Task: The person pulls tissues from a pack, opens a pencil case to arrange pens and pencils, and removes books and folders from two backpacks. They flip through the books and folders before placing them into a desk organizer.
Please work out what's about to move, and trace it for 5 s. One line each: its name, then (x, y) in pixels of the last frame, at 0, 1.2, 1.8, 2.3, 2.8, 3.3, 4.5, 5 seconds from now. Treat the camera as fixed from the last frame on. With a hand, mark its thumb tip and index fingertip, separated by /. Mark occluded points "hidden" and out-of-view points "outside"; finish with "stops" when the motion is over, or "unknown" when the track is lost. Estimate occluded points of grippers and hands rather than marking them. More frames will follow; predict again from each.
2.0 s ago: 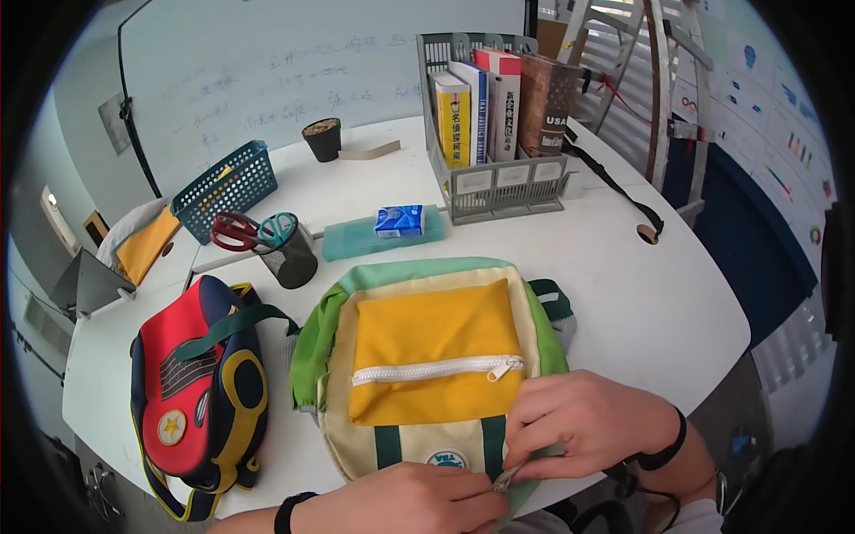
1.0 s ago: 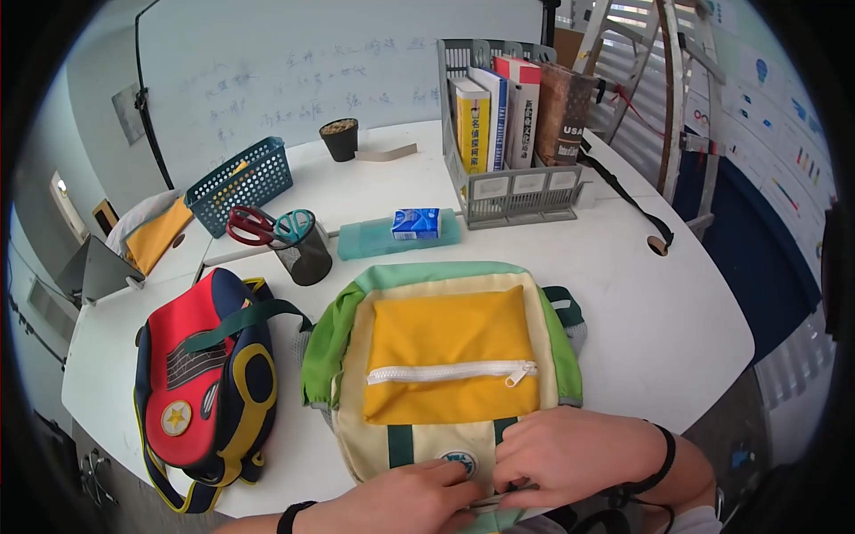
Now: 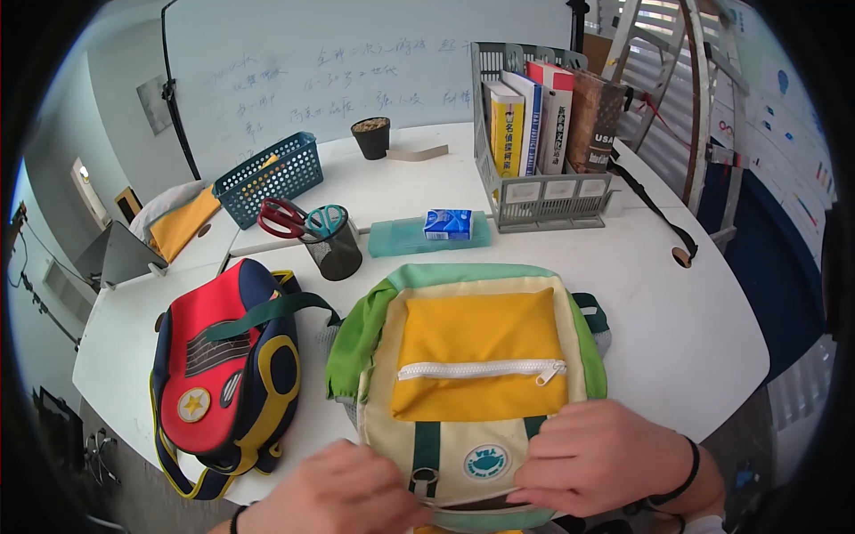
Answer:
cream, green and yellow backpack: (474, 376) (472, 393) (469, 383) (323, 512) stops
red and navy car-shaped backpack: (227, 363) (227, 363) (227, 363) (227, 363) (227, 363) (209, 346) (226, 376) (236, 384)
bundle of workbooks with purple and blue covers: hidden hidden (396, 513) (453, 342) (607, 320) (620, 323) (613, 325) (613, 325)
left hand: (421, 513)/(409, 507) (450, 437)/(459, 402) outside/(276, 491) (342, 415)/(328, 383) (326, 445)/(317, 381) (186, 400)/(180, 383) (235, 498)/(228, 470) (191, 438)/(177, 371)
right hand: (513, 499)/(530, 485) (539, 340)/(531, 301) (511, 332)/(511, 301) (621, 279)/(526, 270) (648, 317)/(631, 279) (675, 306)/(686, 248) (407, 435)/(394, 407) (358, 371)/(341, 323)

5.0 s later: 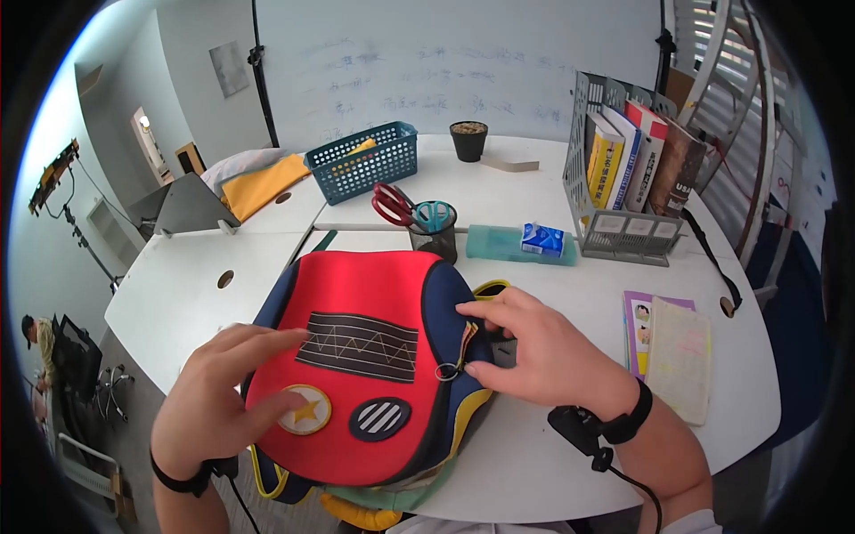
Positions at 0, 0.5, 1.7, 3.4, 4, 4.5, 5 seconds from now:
cream, green and yellow backpack: (414, 490) (414, 490) (414, 490) (414, 490) (414, 490) (414, 490) (430, 346)
red and navy car-shaped backpack: (367, 360) (426, 343) (356, 356) (338, 366) (355, 360) (385, 383) (320, 320)
stack of worn books with white printed front: hidden hidden hidden (365, 379) (61, 247) (626, 323) (692, 362)
left hand: (297, 409)/(297, 341) (432, 424)/(447, 377) (268, 494)/(274, 491) (314, 363)/(331, 325) unknown
right hand: (480, 360)/(471, 317) (432, 415)/(416, 409) (457, 352)/(425, 347) (409, 349)/(404, 290) (409, 422)/(409, 273) (691, 321)/(662, 272) (726, 373)/(718, 340)

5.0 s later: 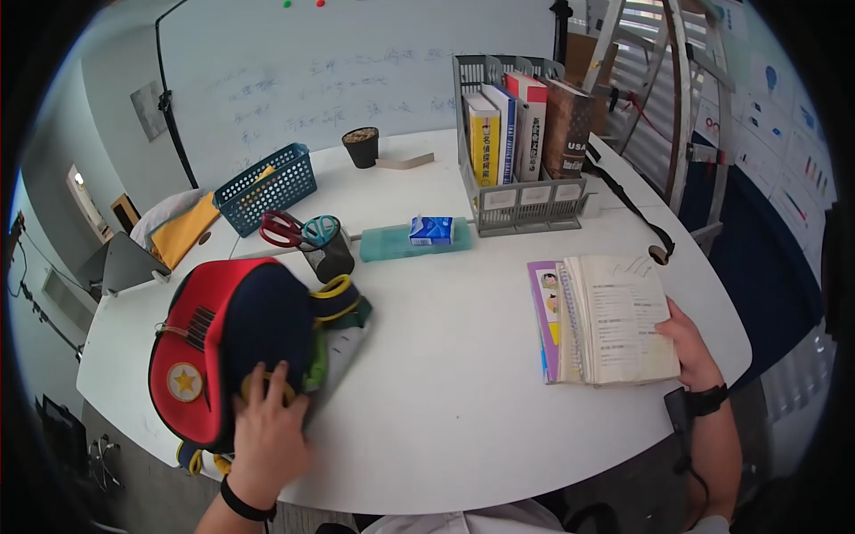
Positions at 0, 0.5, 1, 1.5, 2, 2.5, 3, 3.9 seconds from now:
cream, green and yellow backpack: (327, 354) (274, 370) stops
red and navy car-shaped backpack: (230, 347) (200, 338) stops
bundle of workbooks with purple and blue covers: (545, 320) (512, 310) (400, 276) (393, 259) (396, 268) (383, 261) (387, 238) (508, 262)
stack of worn books with white printed front: (620, 320) (572, 324) (481, 307) (446, 326) (460, 326) (450, 322) (450, 323) (437, 375)
small bunch of books with orange cover: hidden hidden hidden (453, 308) (458, 298) (446, 297) (435, 293) (355, 282)
left hand: (300, 439)/(301, 407) (411, 403)/(398, 359) (450, 351)/(381, 266) (397, 375)/(359, 267) (365, 344)/(345, 334) (364, 366)/(377, 319) (379, 351)/(363, 288) (339, 346)/(307, 302)
right hand: (662, 326)/(647, 292) (606, 313)/(604, 277) (516, 307)/(525, 250) (484, 367)/(482, 245) (456, 352)/(452, 309) (470, 344)/(467, 292) (476, 363)/(457, 305) (468, 370)/(457, 305)

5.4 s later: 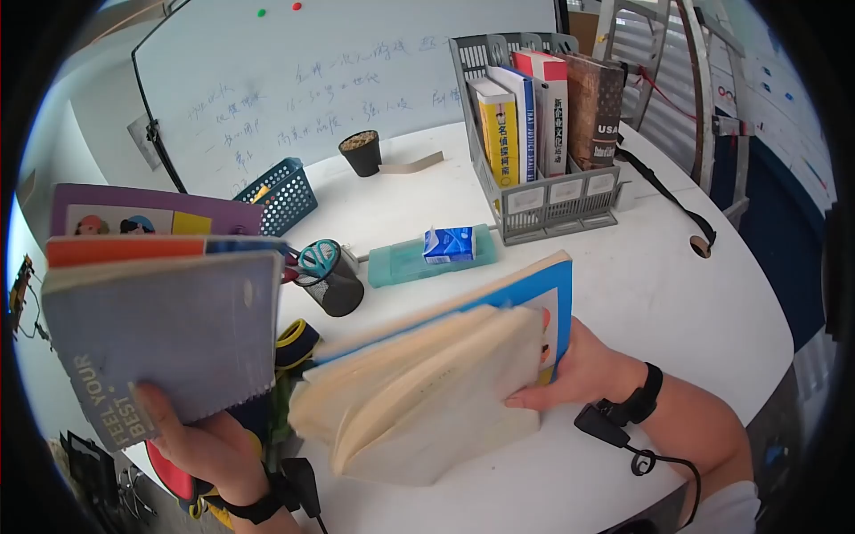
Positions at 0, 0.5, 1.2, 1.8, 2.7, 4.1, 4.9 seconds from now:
bundle of workbooks with purple and blue covers: (521, 300) (441, 337) (447, 307) (448, 284) (451, 272) (417, 315) (425, 314)
stack of worn books with white printed front: (434, 394) (440, 424) (433, 415) (448, 403) (445, 415) (452, 432) (461, 402)
small bunch of books with orange cover: (167, 334) (367, 335) (411, 364) (397, 313) (413, 310) (443, 359) (458, 365)
left hand: (149, 383)/(135, 352) (327, 423)/(332, 352) (289, 394)/(359, 349) (362, 394)/(311, 361) (369, 445)/(343, 352) (345, 405)/(373, 369) (393, 464)/(367, 361)
right hand: (508, 404)/(488, 343) (507, 406)/(487, 333) (495, 424)/(512, 280) (505, 418)/(489, 322) (502, 425)/(483, 329) (503, 411)/(480, 327) (505, 422)/(525, 277)

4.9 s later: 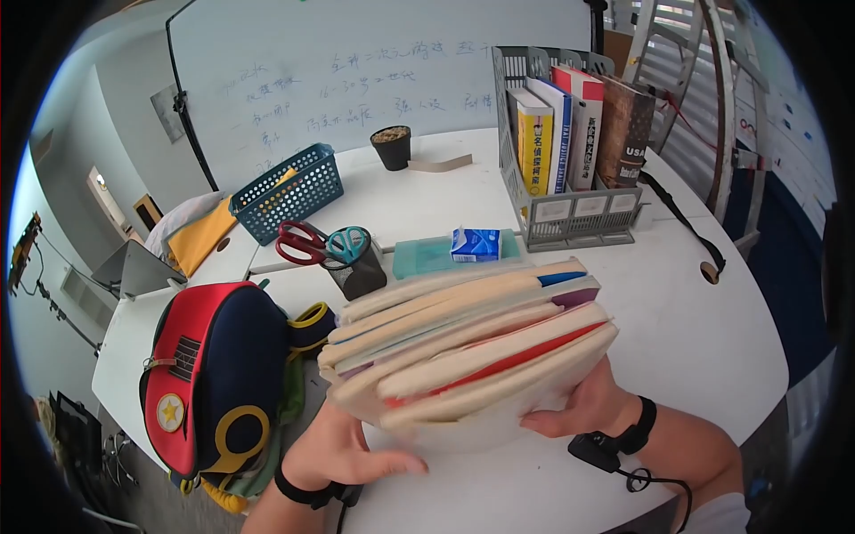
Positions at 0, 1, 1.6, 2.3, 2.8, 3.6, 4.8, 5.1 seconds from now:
bundle of workbooks with purple and blue covers: (461, 307) (447, 332) (450, 295) (452, 291) (455, 281) (476, 303) (494, 360) (508, 372)
stack of worn books with white printed front: (488, 394) (501, 395) (503, 380) (506, 392) (499, 392) (492, 390) (542, 388) (550, 398)
small bunch of books with orange cover: (488, 358) (486, 381) (484, 351) (487, 356) (486, 347) (360, 361) (260, 296) (301, 303)
left hand: (418, 450)/(400, 348) (367, 425)/(354, 391) (394, 431)/(352, 354) (412, 403)/(352, 355) (410, 396)/(377, 339) (345, 396)/(332, 338) (252, 327)/(237, 310) (280, 332)/(265, 313)
right hand: (524, 417)/(554, 282) (525, 411)/(518, 334) (523, 407)/(515, 337) (522, 424)/(507, 354) (518, 436)/(500, 352) (510, 412)/(499, 348) (542, 398)/(528, 340) (540, 394)/(527, 348)

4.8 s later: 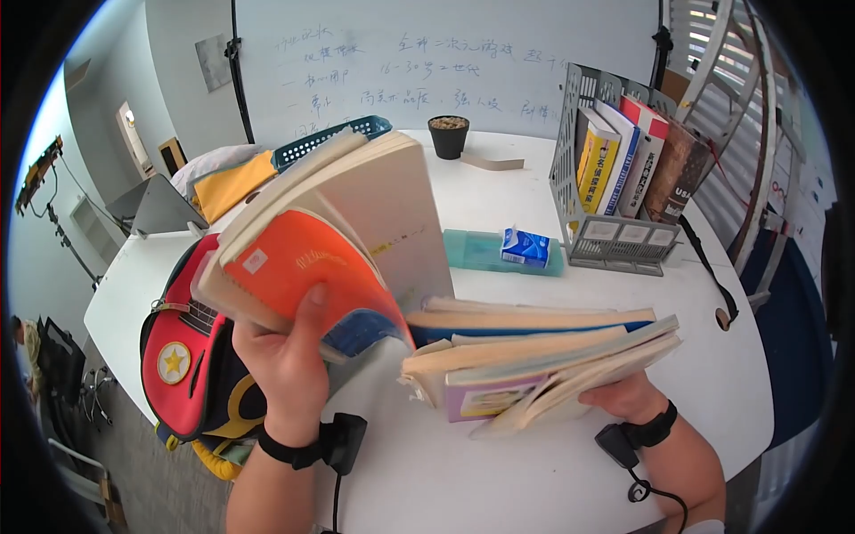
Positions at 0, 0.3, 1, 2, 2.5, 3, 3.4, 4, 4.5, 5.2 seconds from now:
bundle of workbooks with purple and blue covers: (534, 360) (544, 375) (549, 388) (556, 413) (555, 418) (544, 406) (526, 377) hidden hidden (535, 368)
stack of worn books with white printed front: (574, 394) (579, 405) (584, 421) (594, 443) (599, 446) (586, 426) (565, 416) hidden hidden (564, 404)
small bunch of books with orange cover: (327, 254) (373, 269) (279, 242) (494, 323) (523, 341) (516, 325) (514, 312) hidden hidden (509, 296)
thin worn white book: hidden hidden hidden hidden hidden hidden hidden (490, 379) (496, 363) (261, 260)
left hand: (314, 286)/(295, 264) (344, 296)/(327, 273) (269, 282)/(256, 265) (451, 368)/(448, 319) (462, 394)/(478, 332) (445, 417)/(451, 332) (432, 358)/(409, 316) (389, 414)/(397, 394) (413, 394)/(403, 362) (198, 292)/(190, 261)
right hand: (573, 404)/(569, 347) (571, 400)/(565, 354) (575, 410)/(568, 354) (568, 376)/(539, 349) (571, 406)/(553, 360) (562, 419)/(555, 356) (553, 413)/(549, 357) unknown

